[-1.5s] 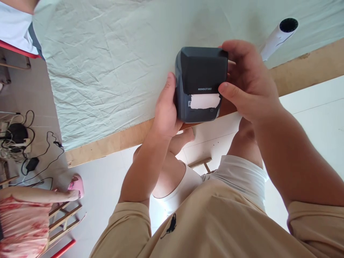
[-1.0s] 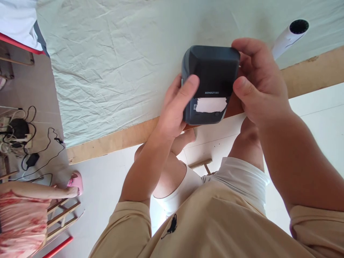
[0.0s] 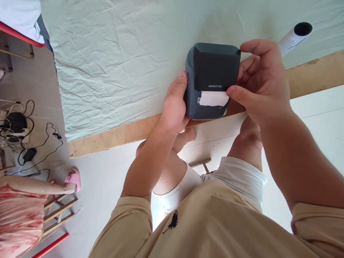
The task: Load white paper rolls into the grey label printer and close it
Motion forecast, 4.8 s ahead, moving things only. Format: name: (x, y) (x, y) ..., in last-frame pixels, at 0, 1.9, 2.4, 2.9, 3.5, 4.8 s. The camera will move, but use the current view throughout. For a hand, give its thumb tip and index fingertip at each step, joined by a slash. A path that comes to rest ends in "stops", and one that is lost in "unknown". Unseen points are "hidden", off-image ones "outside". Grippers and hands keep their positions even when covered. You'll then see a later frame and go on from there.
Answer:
white paper roll with wide black core: (293, 39) (293, 39) (278, 50) (241, 50) (217, 68) hidden
left hand: (186, 65)/(202, 77) (195, 52)/(209, 77) (197, 49)/(208, 75) (212, 57)/(207, 78) (213, 55)/(207, 78) (217, 75)/(205, 71)

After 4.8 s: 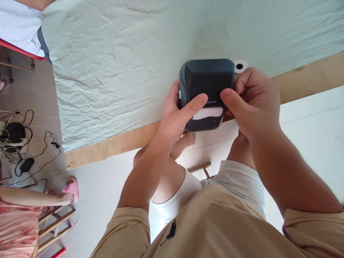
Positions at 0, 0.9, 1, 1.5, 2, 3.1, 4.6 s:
white paper roll with wide black core: hidden hidden (205, 98) (207, 88) (312, 47) (269, 51) (269, 51)
white paper roll with narrow core: (239, 67) (239, 67) (239, 67) (239, 67) (239, 67) (233, 76) hidden
left hand: (208, 86)/(197, 82) (177, 71)/(195, 86) (175, 73)/(196, 85) (175, 78)/(195, 87) (168, 77)/(192, 87) (173, 71)/(194, 87) (207, 96)/(189, 71)
right hand: (220, 96)/(237, 101) (214, 108)/(230, 95) (231, 91)/(242, 89) (212, 95)/(205, 81) (269, 41)/(286, 46) (227, 95)/(223, 64) (218, 90)/(217, 57)

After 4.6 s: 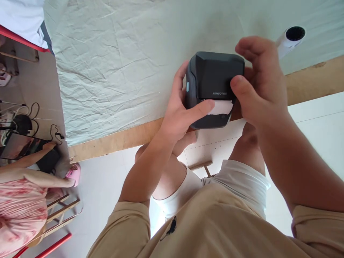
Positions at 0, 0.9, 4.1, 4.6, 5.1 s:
white paper roll with wide black core: (289, 41) (289, 41) (289, 41) (289, 41) (249, 56)
left hand: (214, 93)/(196, 64) (218, 83)/(210, 80) (198, 72)/(200, 75) (197, 71)/(203, 78) (197, 68)/(202, 80)
right hand: (228, 86)/(228, 49) (230, 84)/(219, 65) unknown

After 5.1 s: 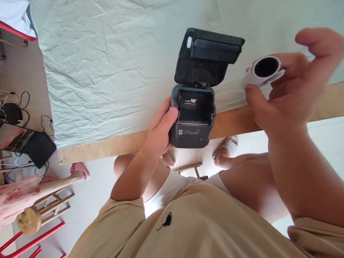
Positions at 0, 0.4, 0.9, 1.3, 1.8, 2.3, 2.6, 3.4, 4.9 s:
white paper roll with wide black core: (227, 88) (200, 96) (194, 108) (195, 112) hidden hidden hidden (192, 108) (238, 78)
left hand: (176, 100)/(186, 102) (186, 109)/(188, 97) (182, 111)/(187, 95) (194, 127)/(185, 97) (194, 131)/(185, 97) (185, 115)/(185, 93) (168, 98)/(182, 87) (157, 91)/(177, 108) (164, 93)/(178, 106)

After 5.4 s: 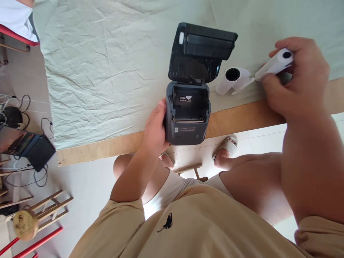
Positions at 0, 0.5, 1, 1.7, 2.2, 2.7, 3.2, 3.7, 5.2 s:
grey label printer: (188, 108) (190, 108) (187, 109) (190, 112) (190, 111) (193, 110) (191, 114) (193, 108) (187, 112)
white paper roll with narrow core: (275, 64) (238, 84) (182, 112) hidden hidden hidden hidden hidden hidden
left hand: (160, 93)/(176, 104) (181, 104)/(181, 102) (177, 107)/(183, 102) (192, 127)/(182, 100) (183, 108)/(183, 105) (184, 107)/(191, 109) (182, 107)/(191, 108) (181, 104)/(191, 105) (183, 111)/(182, 102)

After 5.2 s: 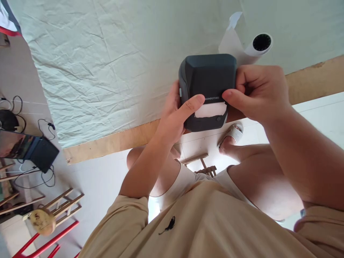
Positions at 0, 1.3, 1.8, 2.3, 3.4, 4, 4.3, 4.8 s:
white paper roll with wide black core: (254, 50) (254, 50) (254, 50) (254, 50) (245, 63) (251, 58) (255, 50) (217, 83)
white paper roll with narrow core: hidden (212, 91) (211, 90) hidden (318, 12) stops
left hand: (205, 89)/(198, 82) (176, 80)/(190, 90) (178, 77)/(197, 83) (170, 72)/(198, 76) (163, 74)/(193, 79) (166, 69)/(194, 84) (168, 72)/(194, 84) (203, 85)/(199, 81)
right hand: (211, 98)/(247, 98) (237, 73)/(266, 76) (211, 95)/(205, 87) unknown

